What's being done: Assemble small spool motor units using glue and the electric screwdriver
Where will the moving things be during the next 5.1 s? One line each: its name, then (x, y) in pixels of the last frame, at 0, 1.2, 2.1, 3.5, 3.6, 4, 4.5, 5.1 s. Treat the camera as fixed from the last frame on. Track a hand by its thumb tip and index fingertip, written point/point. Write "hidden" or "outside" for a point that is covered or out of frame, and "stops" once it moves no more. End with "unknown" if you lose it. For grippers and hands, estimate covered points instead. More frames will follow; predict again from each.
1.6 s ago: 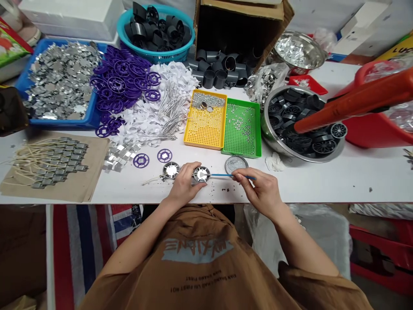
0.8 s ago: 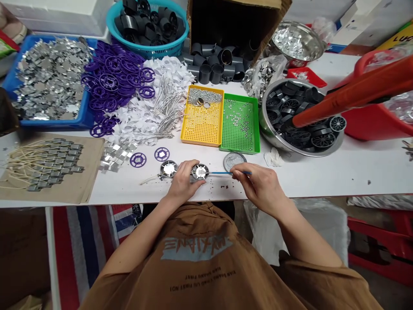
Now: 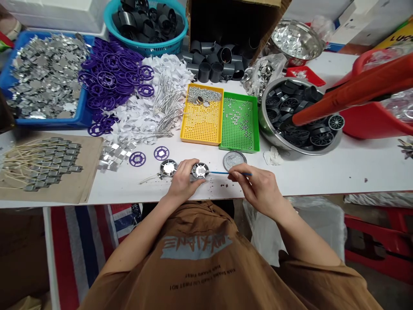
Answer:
thin blue glue brush: (228, 173) (237, 165) (235, 175) (268, 178) (267, 175) (263, 170) (256, 162) (195, 163)
round black motor unit with silver center: (200, 171) (200, 171) (200, 170) (202, 158) stops
left hand: (204, 178)/(200, 162) (205, 177)/(200, 162) (203, 176)/(200, 161) (241, 198)/(241, 184) (241, 197)/(240, 186) (196, 173)/(191, 161) (177, 172)/(164, 159) (174, 176)/(167, 161)
right hand: (235, 174)/(231, 177) (246, 157)/(240, 162) (243, 177)/(235, 174) (281, 179)/(274, 179) (282, 175)/(273, 176) (280, 168)/(269, 173) (264, 161)/(260, 161) (200, 162)/(198, 161)

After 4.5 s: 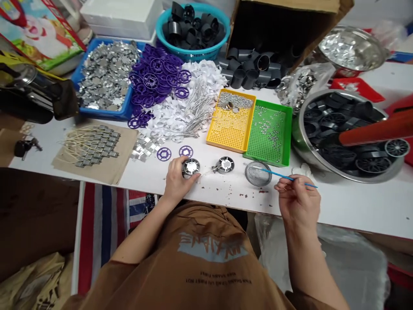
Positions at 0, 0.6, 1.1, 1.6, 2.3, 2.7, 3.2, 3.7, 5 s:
thin blue glue brush: (286, 177) (221, 167) (216, 166) (216, 165) (216, 169) (216, 169) (223, 164) (224, 166) (221, 174)
right hand: (297, 179)/(291, 178) (226, 168)/(223, 166) (222, 165)/(218, 167) (222, 163)/(221, 168) (221, 168)/(220, 173) (219, 171)/(217, 173) (227, 162)/(227, 164) (229, 160)/(230, 163) (226, 176)/(223, 174)

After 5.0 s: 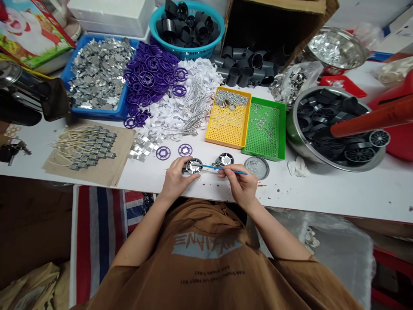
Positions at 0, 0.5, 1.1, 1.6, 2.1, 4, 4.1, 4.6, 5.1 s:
thin blue glue brush: (223, 170) (237, 171) (225, 173) (244, 167) (264, 170) (280, 182) stops
left hand: (199, 173)/(193, 158) (198, 173)/(193, 158) (198, 174)/(192, 159) (198, 174)/(193, 158) (231, 170)/(227, 150) (189, 162)/(190, 155) (164, 162)/(166, 156) (172, 141)/(175, 136) (182, 131)/(184, 129)
right hand: (228, 171)/(224, 170) (244, 173)/(240, 171) (232, 175)/(227, 174) (257, 168)/(252, 168) (274, 171)/(270, 170) (318, 194)/(333, 188) (301, 184)/(311, 176) (196, 133)/(195, 133) (193, 134)/(192, 132)

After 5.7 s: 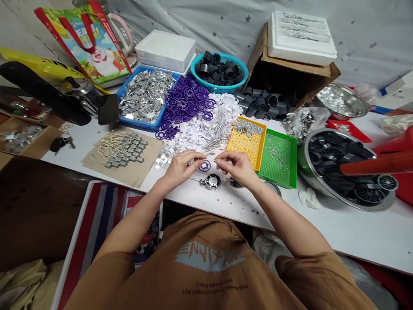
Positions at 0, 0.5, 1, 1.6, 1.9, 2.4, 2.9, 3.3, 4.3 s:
purple plastic spoked ring: (185, 164) (185, 164) (185, 164) (185, 164) (169, 167) (214, 202) (216, 202) (216, 203) (224, 213)
thin silver wire: (210, 161) (230, 198) (233, 205) (239, 217) (238, 215) (228, 215) (228, 216) (229, 216) (234, 217)
left hand: (201, 161)/(204, 159) (183, 180)/(181, 185) (182, 180)/(181, 183) (189, 171)/(184, 160) (176, 175)/(169, 165) (213, 208)/(212, 196) (216, 209)/(214, 197) (216, 209)/(213, 198) (221, 219)/(222, 206)
right hand: (216, 162)/(216, 163) (243, 203)/(237, 204) unknown

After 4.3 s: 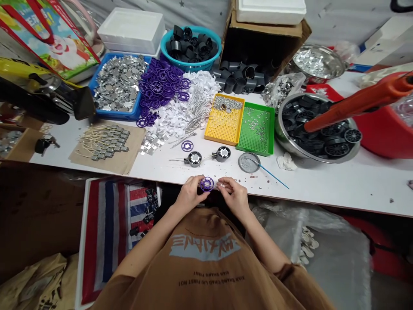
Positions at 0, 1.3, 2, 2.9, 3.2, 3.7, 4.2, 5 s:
purple plastic spoked ring: (206, 184) (210, 189) (219, 190) (214, 182) (213, 186) (216, 191) (216, 187) (216, 181)
thin silver wire: (216, 186) (214, 190) (210, 186) hidden hidden hidden hidden (202, 176)
left hand: (206, 190)/(205, 179) (211, 197)/(210, 187) (205, 186)/(208, 188) (214, 184)/(214, 187) (215, 184)/(215, 189) (218, 192)/(217, 193) (213, 190)/(210, 193) (199, 177)/(202, 176)
right hand: (219, 186)/(218, 182) (212, 191)/(213, 187) (213, 191)/(208, 181) (215, 186)/(219, 186) (217, 187)/(214, 185) (216, 187)/(217, 183) (206, 192)/(198, 179) (206, 178)/(203, 177)

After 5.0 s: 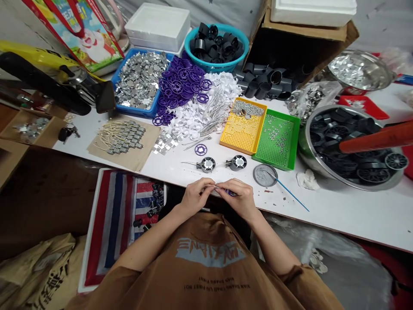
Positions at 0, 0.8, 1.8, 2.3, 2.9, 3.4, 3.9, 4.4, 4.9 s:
purple plastic spoked ring: (230, 193) (223, 170) hidden hidden (207, 164) (205, 165) (208, 163) (210, 163) (213, 163)
left hand: (212, 187)/(215, 185) (200, 168)/(201, 167) (201, 169)/(201, 165) (196, 169)/(200, 163) (192, 166)/(198, 166) (183, 169)/(199, 166) (200, 171)/(200, 151) (210, 170)/(209, 155) (212, 170)/(212, 156)
right hand: (219, 189)/(215, 187) (217, 165)/(214, 166) (215, 165)/(214, 167) (208, 165)/(209, 168) (205, 172)/(203, 162) (198, 172)/(198, 160) (208, 173)/(207, 153) (213, 169)/(208, 153) (214, 171)/(212, 155)

